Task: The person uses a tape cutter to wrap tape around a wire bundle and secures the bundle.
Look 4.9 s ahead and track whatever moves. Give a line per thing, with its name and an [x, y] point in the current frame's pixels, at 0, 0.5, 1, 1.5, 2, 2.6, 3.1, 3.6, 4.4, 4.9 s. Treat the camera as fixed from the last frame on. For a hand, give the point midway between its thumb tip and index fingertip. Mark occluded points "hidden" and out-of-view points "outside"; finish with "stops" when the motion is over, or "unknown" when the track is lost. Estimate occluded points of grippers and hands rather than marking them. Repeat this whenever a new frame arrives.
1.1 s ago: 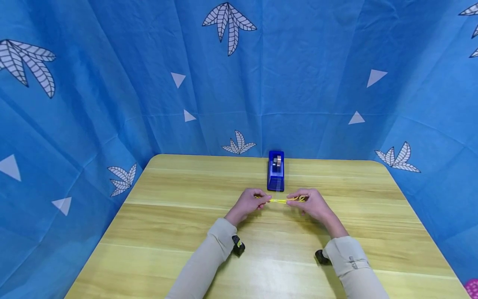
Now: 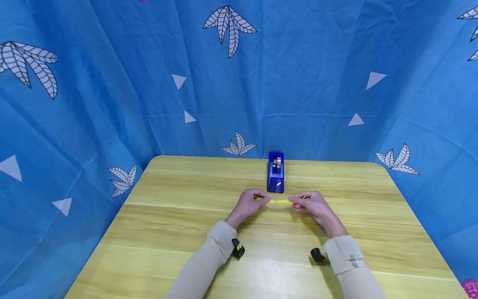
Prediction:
right hand: [291, 199] [290, 200] [293, 194] [290, 198] [291, 200] [294, 190] [289, 195] [289, 195] [292, 187] [289, 197]

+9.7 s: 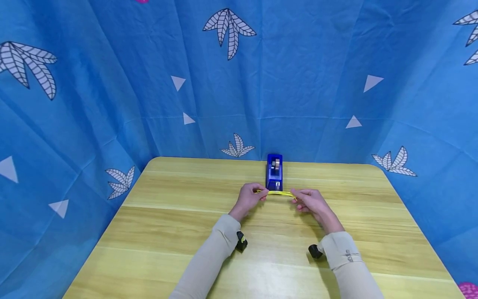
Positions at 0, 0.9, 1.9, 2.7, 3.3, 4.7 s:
right hand: [291, 192] [292, 193] [287, 192] [288, 190] [298, 184] [299, 179]

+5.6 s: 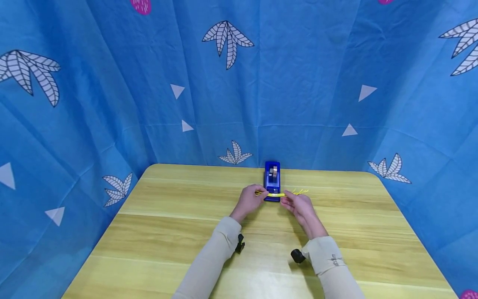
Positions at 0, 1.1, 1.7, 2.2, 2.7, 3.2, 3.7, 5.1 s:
left hand: [269, 192] [279, 190] stops

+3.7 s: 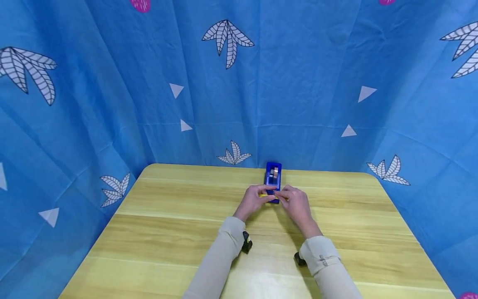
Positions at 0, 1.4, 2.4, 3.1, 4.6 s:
left hand: [277, 191] [277, 190] [272, 198] stops

